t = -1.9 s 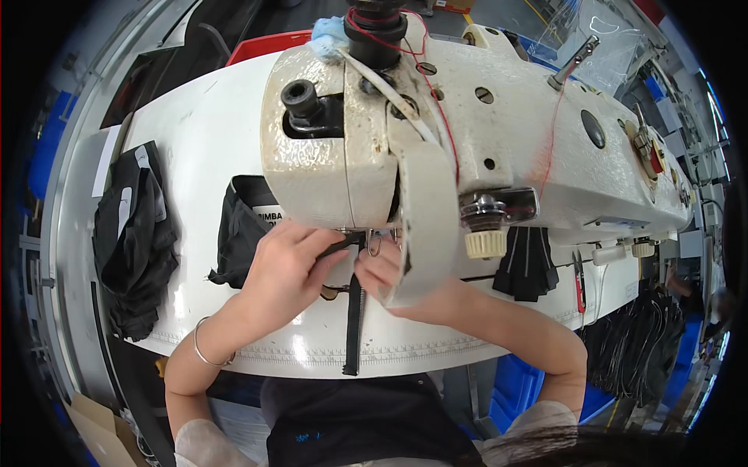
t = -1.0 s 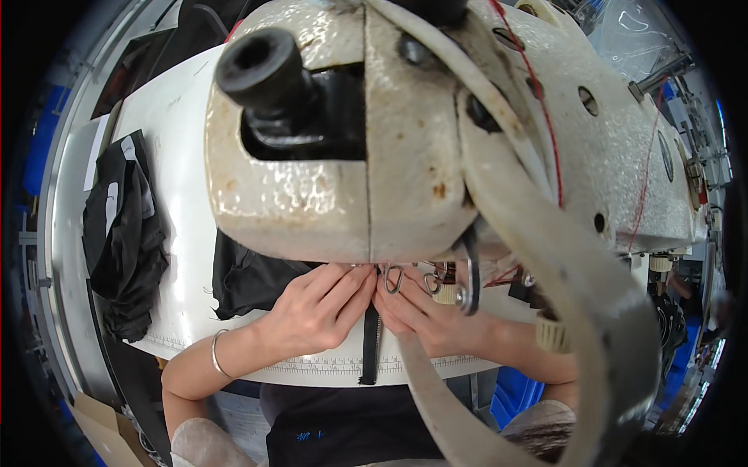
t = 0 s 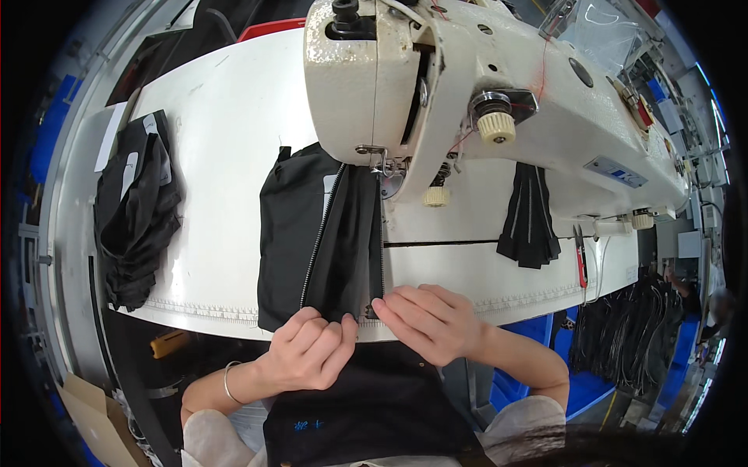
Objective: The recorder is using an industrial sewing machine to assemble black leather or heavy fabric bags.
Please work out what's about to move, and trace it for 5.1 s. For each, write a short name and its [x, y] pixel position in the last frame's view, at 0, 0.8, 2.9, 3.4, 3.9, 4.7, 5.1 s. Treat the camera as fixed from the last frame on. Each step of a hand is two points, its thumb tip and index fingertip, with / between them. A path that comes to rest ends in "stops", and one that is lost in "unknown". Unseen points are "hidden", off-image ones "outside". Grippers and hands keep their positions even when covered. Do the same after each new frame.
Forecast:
black fabric pouch with zipper: [316, 239] [317, 239] hidden hidden [281, 219] [295, 181] [255, 187]
left hand: [335, 336]/[343, 325] [344, 327]/[353, 313] [340, 249]/[355, 232] [343, 246]/[365, 225] [343, 242]/[362, 220] [258, 157]/[262, 161] [322, 196]/[334, 173]
right hand: [397, 322]/[384, 302] [401, 332]/[391, 314] [397, 249]/[397, 242] [392, 253]/[388, 243] [393, 245]/[381, 229] [401, 330]/[396, 329] [388, 273]/[379, 261]

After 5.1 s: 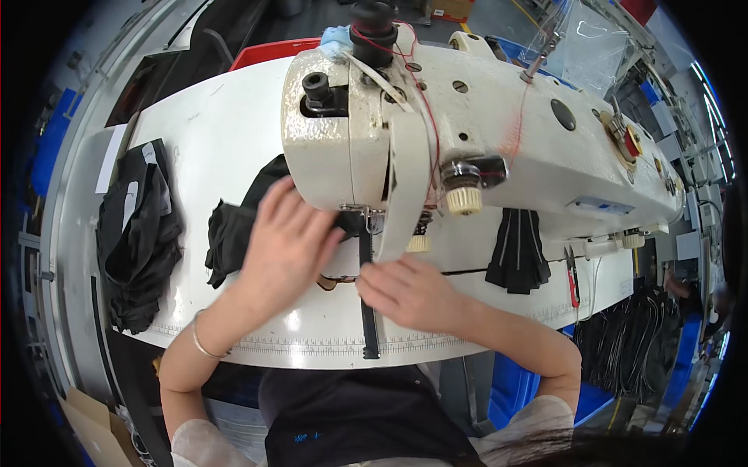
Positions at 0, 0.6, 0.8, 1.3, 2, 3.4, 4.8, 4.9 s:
black fabric pouch with zipper: [251, 222] [250, 278] [255, 275] [251, 253] [313, 274] [316, 274] hidden hidden
left hand: [315, 229]/[326, 208] [337, 282]/[353, 261] [342, 283]/[357, 265] [336, 267]/[351, 250] [328, 368]/[342, 349] [347, 354]/[361, 336] [337, 277]/[352, 258] [339, 276]/[354, 259]
right hand: [380, 301]/[371, 290] [374, 294]/[369, 276] [378, 290]/[370, 271] [391, 276]/[377, 260] [386, 347]/[378, 333] [399, 362]/[383, 337] [392, 278]/[383, 265] [391, 278]/[381, 263]

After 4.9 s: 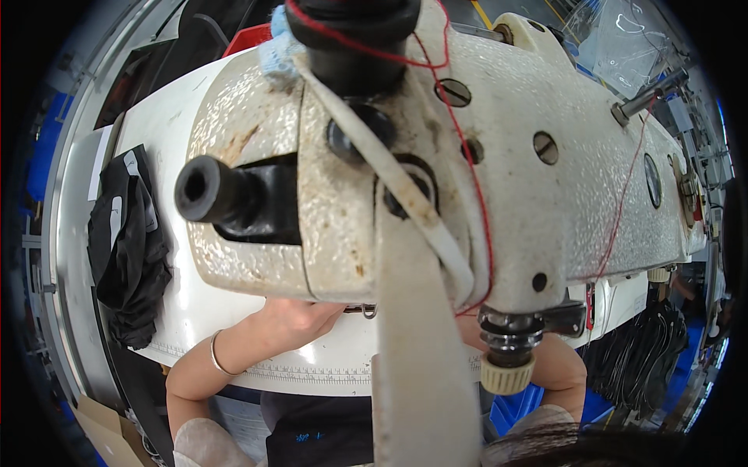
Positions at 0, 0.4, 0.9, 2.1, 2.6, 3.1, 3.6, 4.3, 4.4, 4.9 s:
black fabric pouch with zipper: hidden hidden [269, 282] [272, 226] [332, 357] [290, 455] [590, 377] hidden hidden hidden
black fabric pouch with white label: [126, 214] [126, 214] [126, 214] [126, 214] [126, 214] [126, 214] [126, 214] [126, 214] [126, 214] [125, 235]
left hand: [340, 297]/[356, 282] [336, 296]/[356, 283] [341, 300]/[362, 285] [346, 291]/[341, 277] [265, 320]/[258, 308] [254, 460]/[211, 435] [349, 332]/[361, 316] [352, 346]/[362, 336] [325, 351]/[330, 340] [107, 289]/[97, 279]
right hand: [397, 295]/[387, 281] [399, 298]/[388, 281] [395, 300]/[383, 284] [376, 313]/[375, 285] [416, 339]/[441, 342] [340, 451]/[361, 421] [565, 386]/[585, 371] [520, 291]/[534, 277] [542, 324]/[549, 313] [299, 384]/[265, 390]

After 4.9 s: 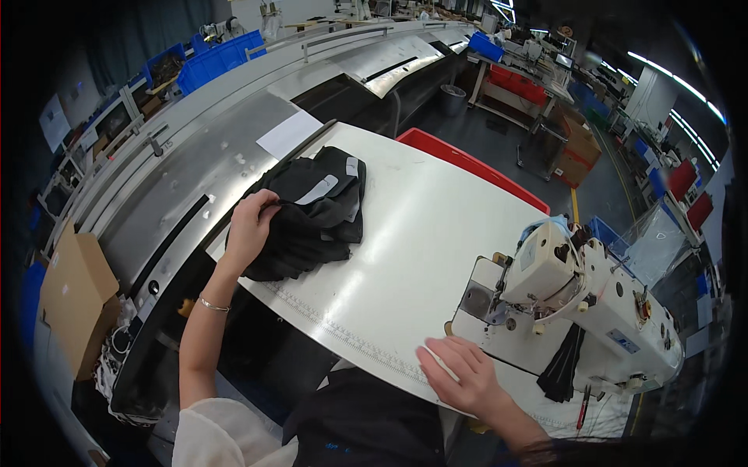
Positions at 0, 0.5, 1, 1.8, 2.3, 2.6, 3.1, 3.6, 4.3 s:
black fabric pouch with white label: [313, 201] [382, 206] [410, 303] [421, 333] [434, 330] [436, 330] [430, 315] [462, 307] [462, 307]
left hand: [273, 215]/[273, 201] [310, 208]/[301, 165] [428, 306]/[428, 300] [468, 289]/[467, 285] [481, 284]/[489, 277] [486, 281]/[496, 273] [442, 259]/[457, 248] [505, 372]/[524, 371] [559, 353]/[564, 331]
right hand: [431, 365]/[426, 351] [391, 201]/[386, 202] [459, 336]/[448, 327] [432, 389]/[430, 358] [459, 374]/[453, 345] [462, 372]/[451, 347] [555, 336]/[558, 328] [567, 317]/[572, 306] [574, 338]/[580, 329]

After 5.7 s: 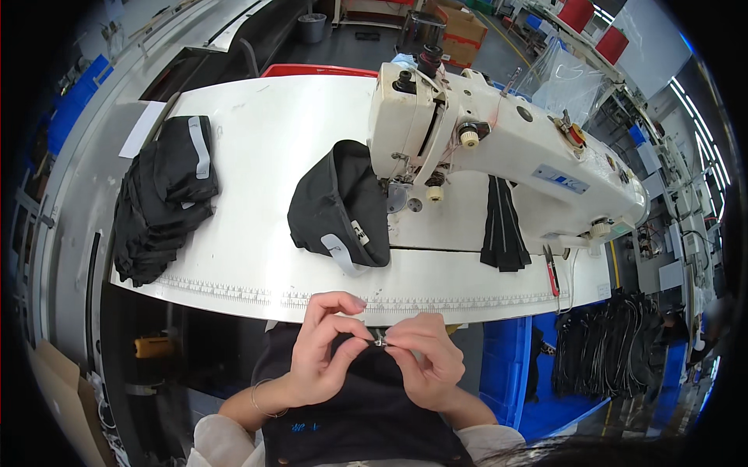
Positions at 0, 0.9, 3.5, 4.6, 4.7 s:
black fabric pouch with white label: [339, 210] [339, 210] [288, 177] [296, 179] [298, 179]
black zipper strip: [379, 340] [408, 330] [378, 279] [376, 273] [377, 273]
left hand: [352, 328]/[356, 323] [398, 312]/[415, 309] [349, 251]/[370, 229] [355, 239]/[369, 223] [354, 238]/[368, 222]
right hand: [398, 342]/[402, 333] [414, 335]/[406, 327] [384, 284]/[371, 255] [394, 244]/[383, 229] [391, 243]/[381, 229]

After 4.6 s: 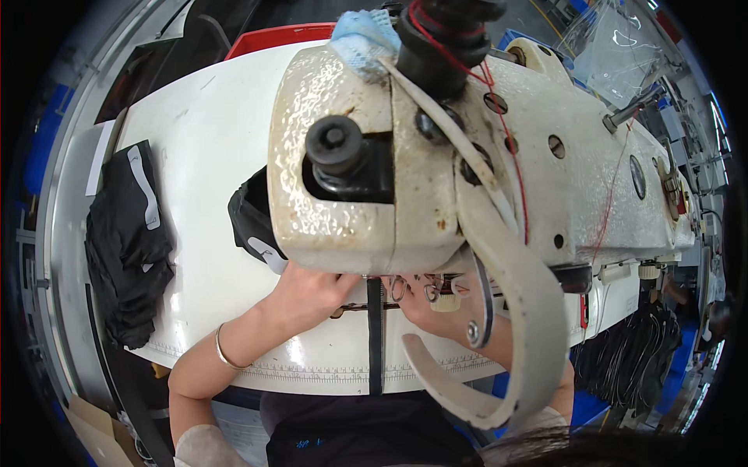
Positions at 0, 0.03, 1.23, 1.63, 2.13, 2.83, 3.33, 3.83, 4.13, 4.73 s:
black fabric pouch with white label: [255, 219] [256, 219] [298, 247] [266, 267] [284, 292] [273, 235] [298, 269] [315, 314] [314, 338] [310, 330]
black zipper strip: [375, 330] [377, 331] [378, 327] [378, 341] [379, 348] [380, 328] [380, 330] [383, 305] [384, 315] [380, 310]
left hand: [346, 284]/[363, 262] [345, 284]/[362, 262] [345, 310]/[350, 287] [331, 303]/[361, 281] [350, 323]/[370, 296] [339, 273]/[346, 258] [275, 281]/[253, 286] [350, 395]/[330, 380] [344, 397]/[325, 384] [305, 367]/[315, 352]
right hand: [399, 287]/[384, 266] [395, 287]/[381, 268] [398, 299]/[387, 286] [405, 324]/[394, 310] [402, 331]/[403, 327] [398, 319]/[380, 307] [374, 407]/[360, 379] [388, 400]/[360, 382] [376, 422]/[372, 379] [399, 395]/[389, 382]

